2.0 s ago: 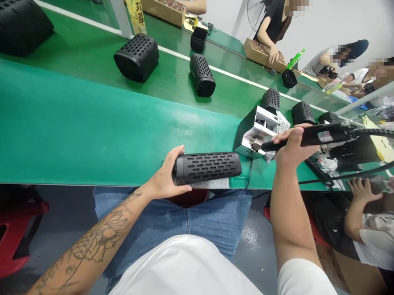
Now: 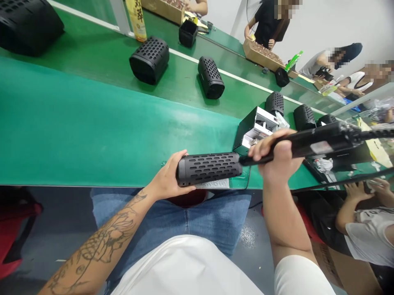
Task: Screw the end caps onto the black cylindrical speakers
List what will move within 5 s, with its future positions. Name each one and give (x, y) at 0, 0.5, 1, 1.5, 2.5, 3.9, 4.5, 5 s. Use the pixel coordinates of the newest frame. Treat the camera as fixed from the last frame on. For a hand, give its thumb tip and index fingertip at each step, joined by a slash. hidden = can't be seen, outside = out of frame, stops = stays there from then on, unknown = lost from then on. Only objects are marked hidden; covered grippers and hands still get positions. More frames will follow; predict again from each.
black electric screwdriver: (302, 144) (303, 137) (244, 182) (230, 173) (307, 180) hidden (239, 165) (274, 169)
black cylindrical speaker: (209, 168) (209, 168) (207, 170) (203, 171) (217, 105) (170, 96) (61, 118) (70, 116)
black cylindrical speaker: (150, 60) (150, 60) (150, 60) (150, 60) (150, 60) (150, 60) (150, 60) (179, 63)
left hand: (192, 186)/(186, 151) (194, 187)/(188, 151) (197, 188)/(192, 151) (198, 186)/(193, 152) (207, 127)/(190, 109) (163, 121)/(156, 96) (137, 120)/(112, 92) (185, 84)/(165, 67)
right hand: (280, 140)/(269, 139) (292, 124)/(288, 133) (206, 205)/(210, 177) (185, 198)/(198, 177) (318, 192)/(275, 190) unknown

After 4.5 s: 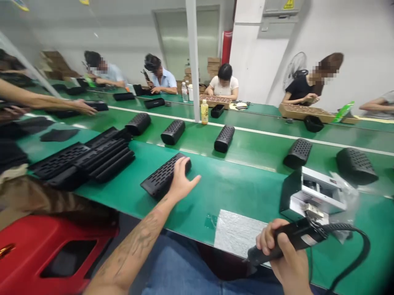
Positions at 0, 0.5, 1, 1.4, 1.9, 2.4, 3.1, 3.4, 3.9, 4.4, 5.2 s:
black electric screwdriver: (289, 239) (350, 262) (372, 208) outside (382, 293) (358, 275) (387, 209) (383, 217) (330, 275) (315, 276) (377, 206)
black cylindrical speaker: (224, 138) (227, 137) (234, 215) (246, 231) (246, 231) (247, 231) (252, 233) stops
left hand: (197, 175)/(189, 158) (231, 146)/(218, 137) (211, 224)/(216, 195) (223, 244)/(226, 206) (226, 246)/(225, 207) (226, 248)/(225, 208) (229, 249)/(231, 212) (230, 248)/(230, 211) (233, 251)/(233, 211) (233, 252)/(233, 212) (231, 247)/(231, 212)
right hand: (282, 233)/(272, 230) (330, 249)/(323, 245) (350, 195)/(353, 199) outside/(376, 228) outside/(335, 270) (323, 279)/(320, 262) (360, 194)/(362, 201) (359, 201)/(355, 206) (302, 283)/(293, 259) (272, 279)/(281, 267) (345, 185)/(350, 198)

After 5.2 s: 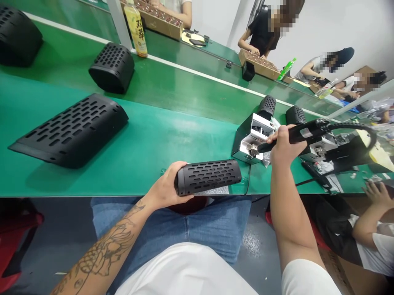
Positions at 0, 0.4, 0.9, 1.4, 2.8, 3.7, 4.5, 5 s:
black electric screwdriver: (295, 134) (306, 150) (228, 188) (223, 183) (339, 174) (287, 180) (314, 148) (304, 145)
left hand: (188, 193)/(187, 164) (191, 193)/(189, 162) (195, 194)/(192, 162) (196, 194)/(194, 164) (209, 188)/(218, 160) (209, 187)/(217, 159) (211, 188)/(217, 158) (191, 190)/(189, 154)
right hand: (282, 121)/(280, 133) (289, 141)/(284, 143) (193, 209)/(206, 184) (181, 206)/(196, 192) (323, 168)/(307, 161) (257, 183)/(262, 179) (297, 140)/(288, 141) (292, 137)/(287, 140)

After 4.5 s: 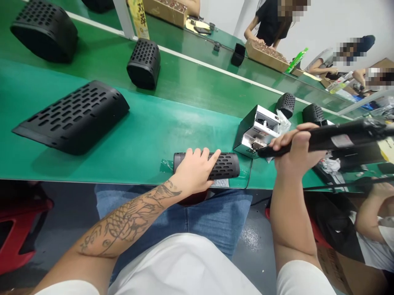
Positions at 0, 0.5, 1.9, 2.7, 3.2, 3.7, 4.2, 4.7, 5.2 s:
black electric screwdriver: (320, 139) (310, 137) (250, 164) (317, 140) (230, 178) (222, 177) (214, 169) (298, 130) (307, 146)
black cylindrical speaker: (206, 165) (205, 166) (202, 167) (207, 167) (202, 170) (199, 171) (198, 171) (206, 94) (222, 84)
left hand: (211, 180)/(217, 151) (190, 181)/(189, 146) (192, 185)/(186, 149) (194, 185)/(187, 150) (198, 187)/(188, 149) (199, 187)/(189, 149) (194, 187)/(188, 150) (202, 117)/(185, 94) (210, 91)/(195, 73)
right hand: (302, 130)/(292, 133) (297, 128)/(291, 132) (223, 182)/(227, 168) (295, 126)/(293, 132) (189, 188)/(198, 169) (172, 195)/(190, 184) (175, 200)/(192, 175) (283, 117)/(284, 127) (288, 139)/(288, 141)

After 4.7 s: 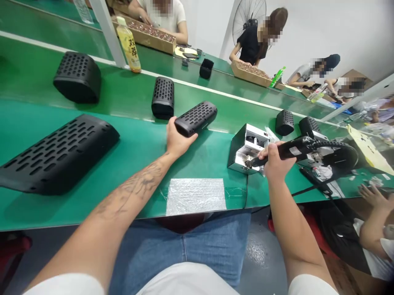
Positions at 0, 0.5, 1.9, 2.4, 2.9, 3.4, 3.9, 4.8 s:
black electric screwdriver: (285, 151) (296, 168) (287, 215) (279, 214) (309, 184) (291, 156) (271, 221) (244, 201)
black cylindrical speaker: (196, 119) (210, 127) stops
black cylindrical speaker: (163, 97) (163, 97) (197, 194) stops
left hand: (193, 137)/(175, 117) (200, 112)/(185, 96) (180, 213)/(178, 179) (179, 214)/(177, 179) (179, 212)/(176, 180) (179, 211)/(176, 179) (182, 213)/(178, 178) (182, 214)/(179, 179)
right hand: (270, 140)/(272, 146) (277, 161)/(278, 162) (254, 210)/(260, 209) (242, 218)/(252, 214) (277, 177)/(277, 173) (275, 148)/(275, 152) (235, 224)/(238, 208) (198, 224)/(215, 209)

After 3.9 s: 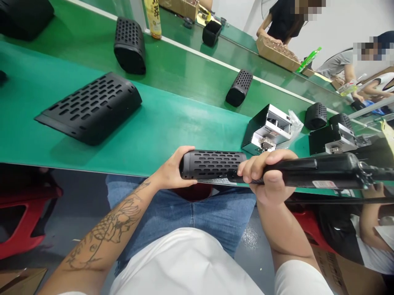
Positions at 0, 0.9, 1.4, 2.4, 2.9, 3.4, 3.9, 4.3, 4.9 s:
black electric screwdriver: (305, 173) (269, 164) (313, 127) (338, 159) (238, 167) (233, 168) (284, 168) (315, 129) (353, 165)
black cylindrical speaker: (213, 165) (211, 165) (215, 165) (216, 165) (212, 165) (210, 165) (209, 168) (215, 175) (215, 161)
left hand: (194, 181)/(194, 149) (195, 181)/(195, 149) (194, 182)/(194, 151) (198, 182)/(198, 150) (202, 183)/(200, 150) (203, 183)/(202, 151) (207, 193)/(186, 165) (213, 208)/(240, 207) (212, 176)/(226, 151)
right hand: (268, 172)/(265, 167) (223, 177)/(235, 172) (299, 115)/(299, 124) (336, 152)/(313, 144) (206, 196)/(210, 170) (189, 193)/(201, 178) (250, 188)/(239, 162) (308, 115)/(301, 124) (332, 159)/(311, 154)

